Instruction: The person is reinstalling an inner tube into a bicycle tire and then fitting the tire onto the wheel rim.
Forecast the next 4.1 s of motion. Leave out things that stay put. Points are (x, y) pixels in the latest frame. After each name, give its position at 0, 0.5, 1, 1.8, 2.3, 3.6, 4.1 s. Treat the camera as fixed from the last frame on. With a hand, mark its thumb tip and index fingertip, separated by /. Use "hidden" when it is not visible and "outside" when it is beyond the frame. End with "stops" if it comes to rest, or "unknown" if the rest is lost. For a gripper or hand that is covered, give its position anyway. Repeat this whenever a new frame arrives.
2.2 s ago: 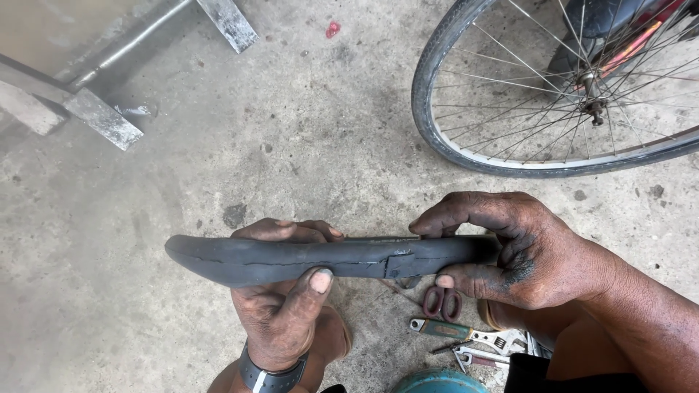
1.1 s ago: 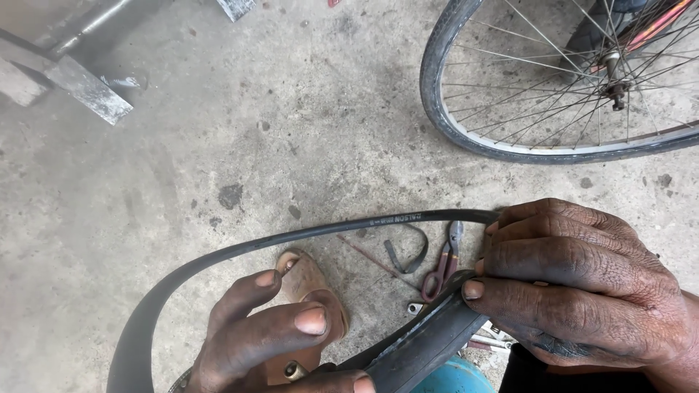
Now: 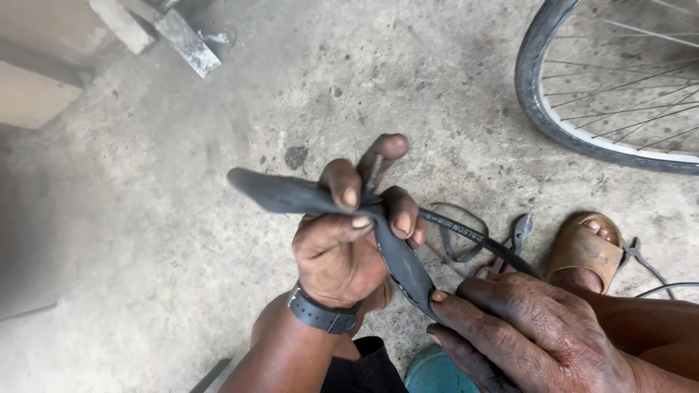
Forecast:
black rubber inner tube: (388, 240) (409, 256) (436, 242) (481, 204) (477, 208) (394, 162) (493, 175)
left hand: (371, 223)/(353, 212) (404, 215)/(394, 198) (426, 208)/(419, 188) (475, 225)/(487, 223) (478, 229)/(483, 226) (390, 188)/(400, 198) (471, 160)/(486, 164)
right hand: (434, 335)/(438, 304) (441, 312)/(436, 277) (442, 277)/(456, 269) (483, 217)/(505, 233) (488, 219)/(499, 233) (522, 168)/(505, 170) (522, 178)/(506, 190)

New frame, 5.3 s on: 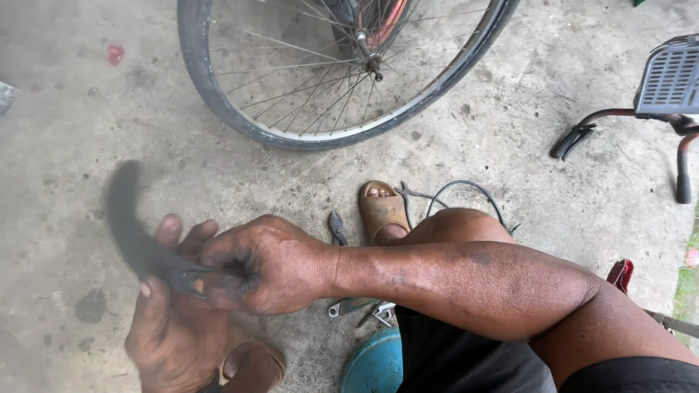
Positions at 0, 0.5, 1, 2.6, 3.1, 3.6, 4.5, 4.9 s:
black rubber inner tube: (175, 271) (152, 288) (169, 280) (146, 280) (144, 282) (152, 277) (154, 278) (158, 283)
left hand: (146, 282)/(174, 226) (189, 299)/(134, 247) (196, 285)/(149, 244) unknown
right hand: (205, 290)/(238, 286) (199, 293)/(201, 290) (204, 281)/(211, 283) (184, 290)/(193, 293) (182, 286)/(185, 290) (188, 292)/(193, 281) (201, 286)/(220, 287) (206, 289)/(217, 293)

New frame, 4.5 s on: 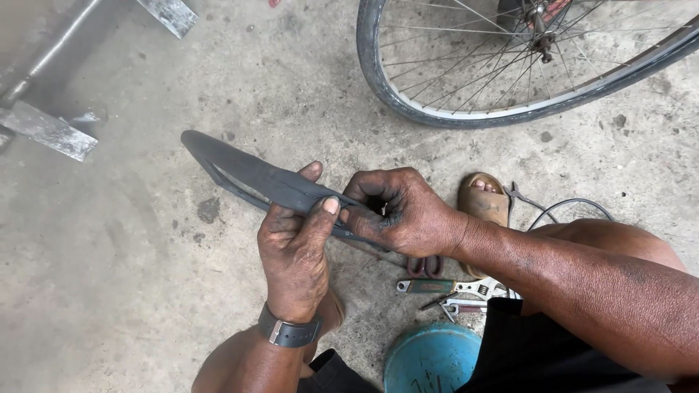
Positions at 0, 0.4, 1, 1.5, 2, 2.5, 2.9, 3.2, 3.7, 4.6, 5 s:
black rubber inner tube: (306, 194) (310, 200) (309, 200) (324, 206) (351, 195) (339, 199) (328, 204) (326, 205) (313, 197) (264, 168) (313, 161)
left hand: (332, 204)/(315, 171) (333, 208)/(313, 171) (331, 208)/(315, 173) (310, 214)/(311, 174) (280, 180)/(345, 211) (283, 173)/(302, 136) (291, 196)/(287, 149) (293, 203)/(287, 153) (233, 197)/(204, 157) (174, 229)/(131, 180) (238, 212)/(208, 178)
right hand: (340, 213)/(354, 220) (346, 218)/(356, 224) (343, 219)/(354, 222) (349, 220)/(360, 224) (365, 213)/(380, 216) (369, 218)/(379, 220) (356, 214)/(365, 222) (358, 207)/(371, 217) (379, 209)/(368, 197) (434, 136)/(413, 92) (418, 152)/(396, 116)

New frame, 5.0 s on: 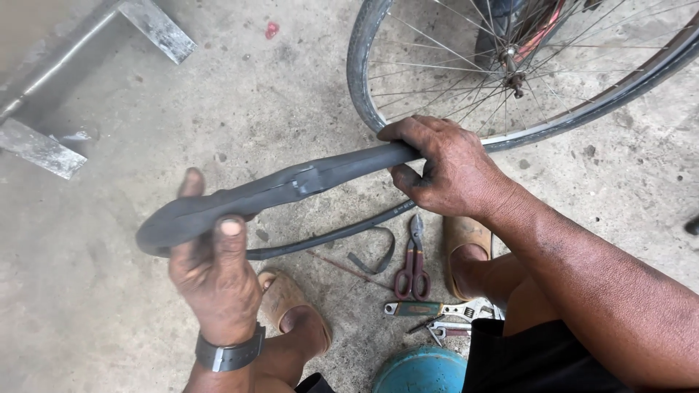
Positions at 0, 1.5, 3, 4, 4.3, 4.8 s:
black rubber inner tube: (306, 179) (330, 169) (340, 215) (351, 208) (347, 211) (335, 212)
left hand: (232, 225)/(205, 193) (275, 200)/(269, 176) (303, 226)/(305, 205) (301, 223)/(301, 195) (328, 227)/(323, 198) (349, 248)/(339, 218)
right hand: (403, 173)/(383, 140) (392, 172)/(380, 142) (373, 211)/(358, 181) (371, 233)/(350, 184) (361, 236)/(343, 190) (367, 230)/(339, 187)

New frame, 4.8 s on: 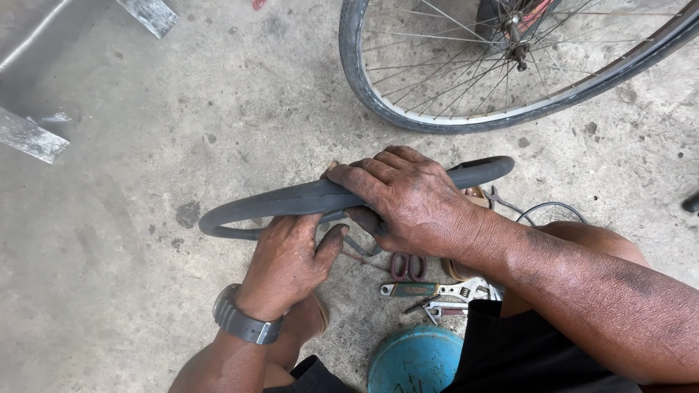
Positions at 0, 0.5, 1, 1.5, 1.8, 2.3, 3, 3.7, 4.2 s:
black rubber inner tube: (328, 196) (328, 184) (333, 165) (224, 157) (181, 171) (184, 176) (189, 192) (165, 304) (164, 339)
left hand: (343, 233)/(333, 203) (348, 226)/(321, 165) (273, 186)/(221, 135) (77, 205)/(11, 178) (8, 237)/outside (37, 191)/(46, 189) (52, 190)/(83, 179) (52, 224)/(67, 169) (29, 243)/(9, 172)
right hand: (362, 215)/(332, 170) (361, 198)/(341, 161) (382, 181)/(364, 135) (404, 154)/(375, 118) (411, 143)/(399, 94) (445, 167)/(430, 128) (393, 225)/(373, 188) (355, 347)/(330, 328) (367, 354)/(337, 351)

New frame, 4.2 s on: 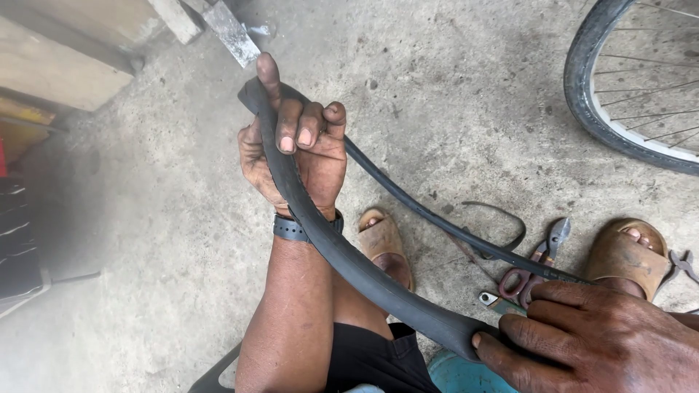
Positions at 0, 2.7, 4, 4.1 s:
black rubber inner tube: (333, 249) (440, 79) (464, 97) (475, 93)
slim silver spanner: hidden outside (646, 336) (655, 327)
left hand: (260, 125)/(268, 60) (421, 289)/(425, 274) (307, 82)/(323, 70) (314, 83)/(311, 67)
right hand: (511, 362)/(475, 340) outside (618, 316)/(610, 301) (647, 310)/(635, 296)

